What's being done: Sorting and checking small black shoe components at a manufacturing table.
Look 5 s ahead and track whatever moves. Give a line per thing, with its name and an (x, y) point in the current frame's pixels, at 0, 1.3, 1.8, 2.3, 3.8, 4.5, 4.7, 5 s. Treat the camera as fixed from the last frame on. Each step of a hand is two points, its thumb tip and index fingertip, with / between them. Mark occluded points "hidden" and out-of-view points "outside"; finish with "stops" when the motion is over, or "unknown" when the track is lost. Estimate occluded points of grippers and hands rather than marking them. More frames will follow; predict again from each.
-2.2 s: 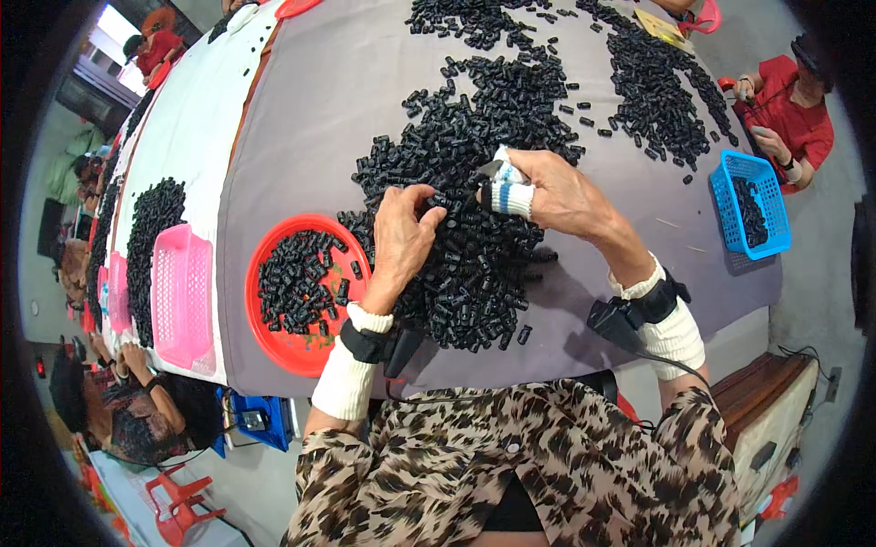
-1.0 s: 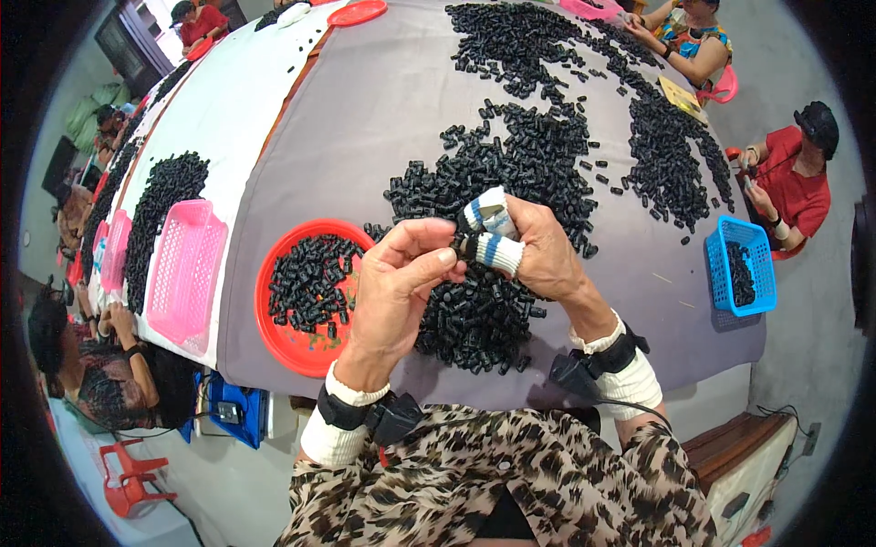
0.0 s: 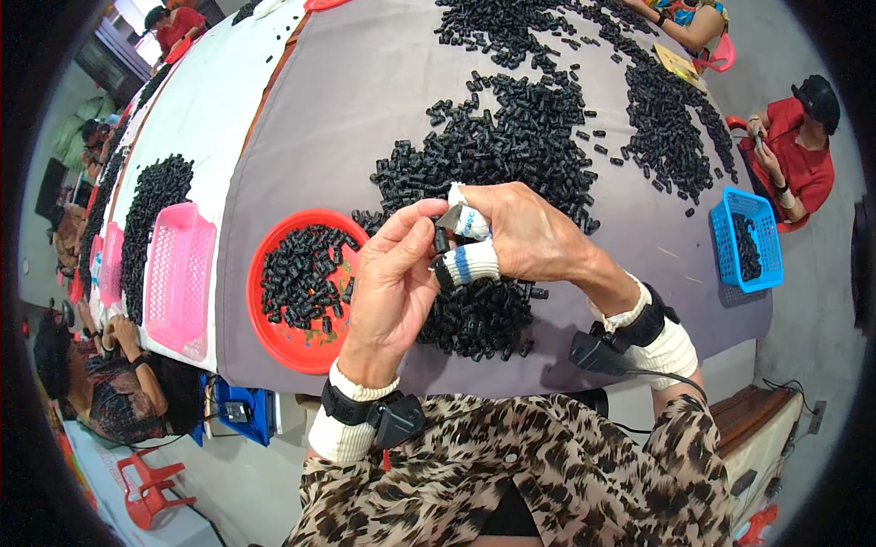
small metal trimming knife: (450, 217) (458, 222) (456, 230) (468, 222) (459, 224) (457, 230) (459, 233) (460, 240)
small black shoe component: (441, 239) (448, 244) (450, 250) (454, 243) (452, 247) (453, 251) stops
left hand: (420, 219)/(437, 201) (429, 224)/(445, 208) (431, 227)/(443, 211) (432, 229)/(446, 210) (430, 230)/(443, 208) (435, 229)/(444, 212) stops

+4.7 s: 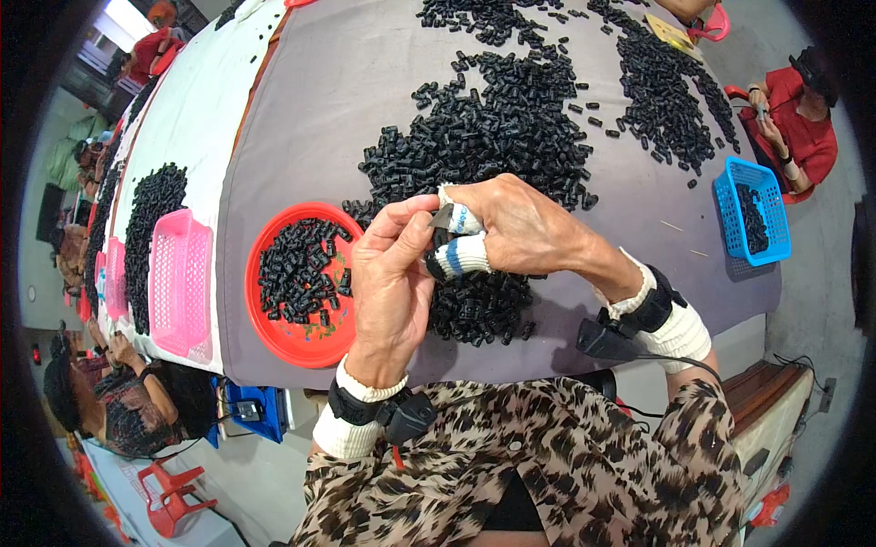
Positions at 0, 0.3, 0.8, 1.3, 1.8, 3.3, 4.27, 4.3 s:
small metal trimming knife: (443, 216) (444, 224) (446, 209) (446, 217) (450, 205) (428, 215) (505, 166) (505, 167)
left hand: (420, 215)/(429, 196) (420, 213)/(428, 198) (417, 212)/(425, 196) (419, 216)/(427, 199) (433, 220)/(431, 194) (402, 230)/(412, 200) (473, 227)/(463, 214) (474, 227)/(465, 215)
right hand: (441, 258)/(446, 225) (440, 262)/(455, 231) (440, 263)/(460, 229) (442, 261)/(456, 226) (443, 255)/(465, 221) (425, 266)/(434, 225) (507, 188)/(520, 193) (506, 190)/(520, 194)

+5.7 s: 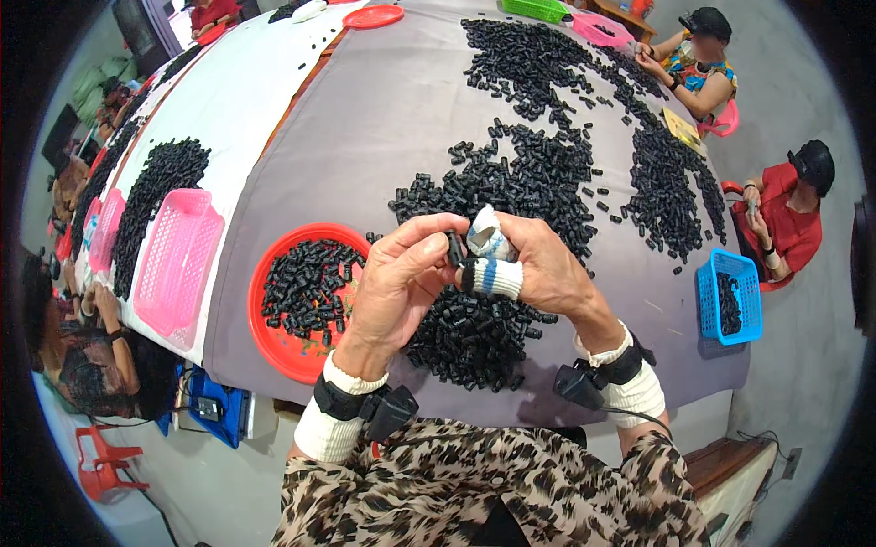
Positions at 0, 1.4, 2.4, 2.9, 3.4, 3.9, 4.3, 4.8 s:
small metal trimming knife: (483, 235) (481, 250) (479, 255) (476, 264) (477, 264) (482, 251) (489, 245) (474, 248)
small black shoe component: (456, 249) (473, 270) (471, 273) (469, 281) (471, 282) (470, 264) (468, 261) (455, 266)
left hand: (434, 235)/(458, 222) (457, 249)/(476, 236) (455, 250)/(478, 241) (456, 252)/(477, 244) (459, 255)/(478, 245) (458, 250)/(471, 235) (456, 255)/(468, 232) (436, 257)/(456, 237)
right hand: (461, 274)/(472, 250) (465, 295)/(489, 265) (470, 297)/(481, 263) (467, 300)/(480, 272) (470, 298)/(488, 274) (468, 288)/(492, 266) (470, 285)/(491, 263) (457, 289)/(480, 265)

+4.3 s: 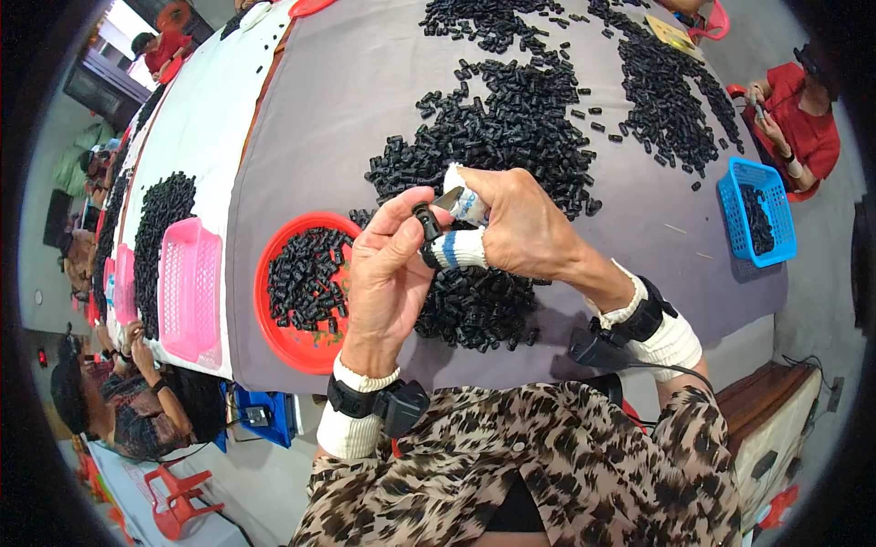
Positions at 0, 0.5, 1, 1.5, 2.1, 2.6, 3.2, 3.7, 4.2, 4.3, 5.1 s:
small metal trimming knife: (449, 198) (432, 205) (479, 156) (496, 176) (456, 191) (442, 179) (434, 194) (436, 196) (442, 190) stops
small black shoe component: hidden hidden hidden hidden (429, 219) (408, 204) (412, 219) (416, 211) (427, 215) stops
left hand: (409, 219)/(422, 189) (389, 226)/(410, 198) (287, 269)/(278, 254) (463, 266)/(457, 252) (415, 222)/(419, 209) (377, 203)/(391, 174) (382, 210)/(402, 181) (416, 214)/(414, 181) (410, 205)/(420, 181) (412, 208)/(423, 181) (401, 214)/(415, 180)
right hand: (435, 247)/(458, 217) (420, 256)/(446, 222) (457, 198)/(485, 190) (488, 206)/(507, 204) (440, 230)/(442, 208) (415, 223)/(424, 192) (416, 257)/(439, 215) (425, 241)/(449, 207) (430, 237)/(457, 204) stops

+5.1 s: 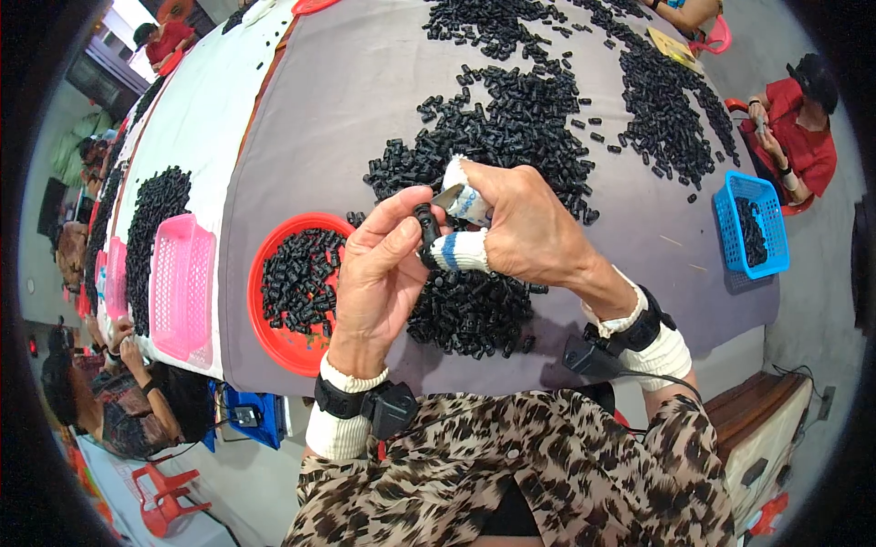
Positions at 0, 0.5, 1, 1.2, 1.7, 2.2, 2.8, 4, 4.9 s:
small metal trimming knife: (449, 196) (437, 205) (431, 215) (431, 215) (433, 223) (442, 214) (436, 223) (441, 206) (432, 217)
small black shoe component: (427, 224) (425, 231) (426, 236) (426, 237) (430, 243) (430, 239) (431, 244) (425, 232) (423, 239)
left hand: (403, 221)/(418, 186) (404, 231)/(416, 194) (404, 229)/(416, 197) (404, 225)/(418, 195) (409, 227)/(422, 199) (407, 229)/(420, 198) (407, 229)/(422, 205) (406, 224)/(416, 195) (398, 221)/(414, 201)
right hand: (436, 242)/(460, 212) (429, 260)/(460, 221) (427, 261)/(458, 230) (424, 261)/(456, 228) (431, 261)/(447, 229) (437, 274)/(452, 242) (437, 276)/(451, 241) (431, 266)/(447, 228) (428, 263)/(447, 234)

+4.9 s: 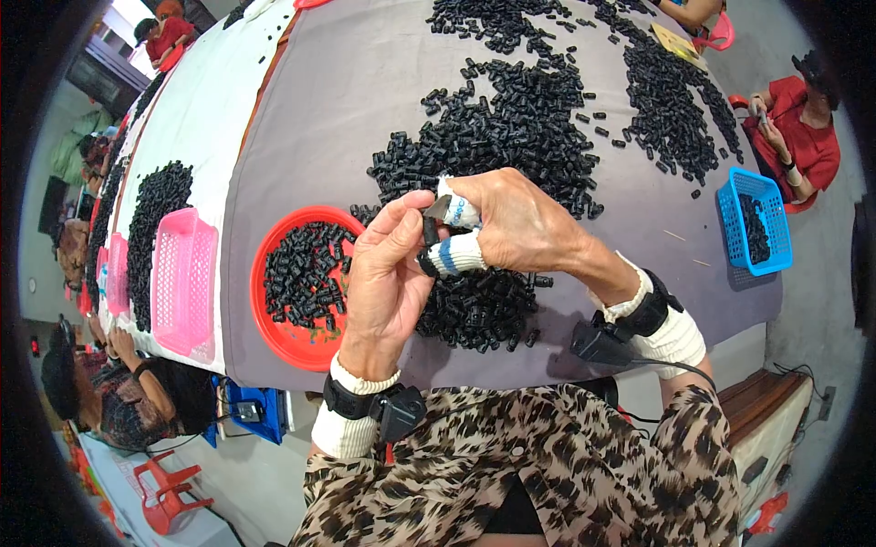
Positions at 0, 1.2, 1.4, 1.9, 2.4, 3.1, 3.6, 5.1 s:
small metal trimming knife: (439, 208) (509, 161) (489, 170) (507, 188) (458, 189) (412, 185) (426, 194) (483, 188)
small black shoe component: hidden hidden hidden hidden (397, 224) (391, 213) (416, 217) (445, 205)
left hand: (405, 212)/(421, 191) (341, 244)/(341, 232) (426, 247)/(422, 238) (478, 250)/(474, 240) (383, 230)/(383, 205) (362, 205)/(382, 174) (387, 207)/(403, 178) (415, 186)/(442, 173)
right hand: (436, 254)/(455, 225) (492, 186)/(511, 186) (488, 193)/(507, 193) (509, 212)/(520, 209) (442, 237)/(453, 218) (391, 235)/(416, 206) (422, 254)/(434, 206) (455, 226)/(463, 200)

